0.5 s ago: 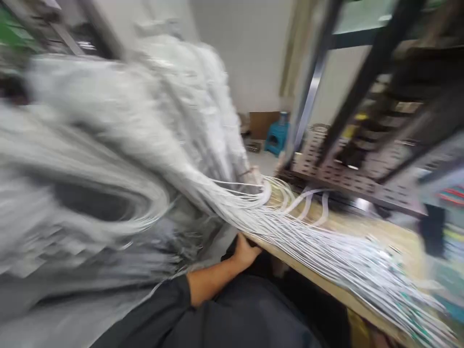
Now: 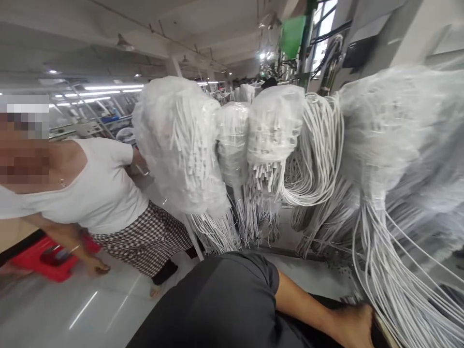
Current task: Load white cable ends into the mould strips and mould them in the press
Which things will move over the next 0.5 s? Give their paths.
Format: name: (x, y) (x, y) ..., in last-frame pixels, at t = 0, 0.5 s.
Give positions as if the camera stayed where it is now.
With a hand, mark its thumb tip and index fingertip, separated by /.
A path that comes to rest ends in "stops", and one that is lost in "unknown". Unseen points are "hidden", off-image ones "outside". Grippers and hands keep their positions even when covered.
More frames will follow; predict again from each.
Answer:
left hand: outside/(393, 296) outside/(359, 331)

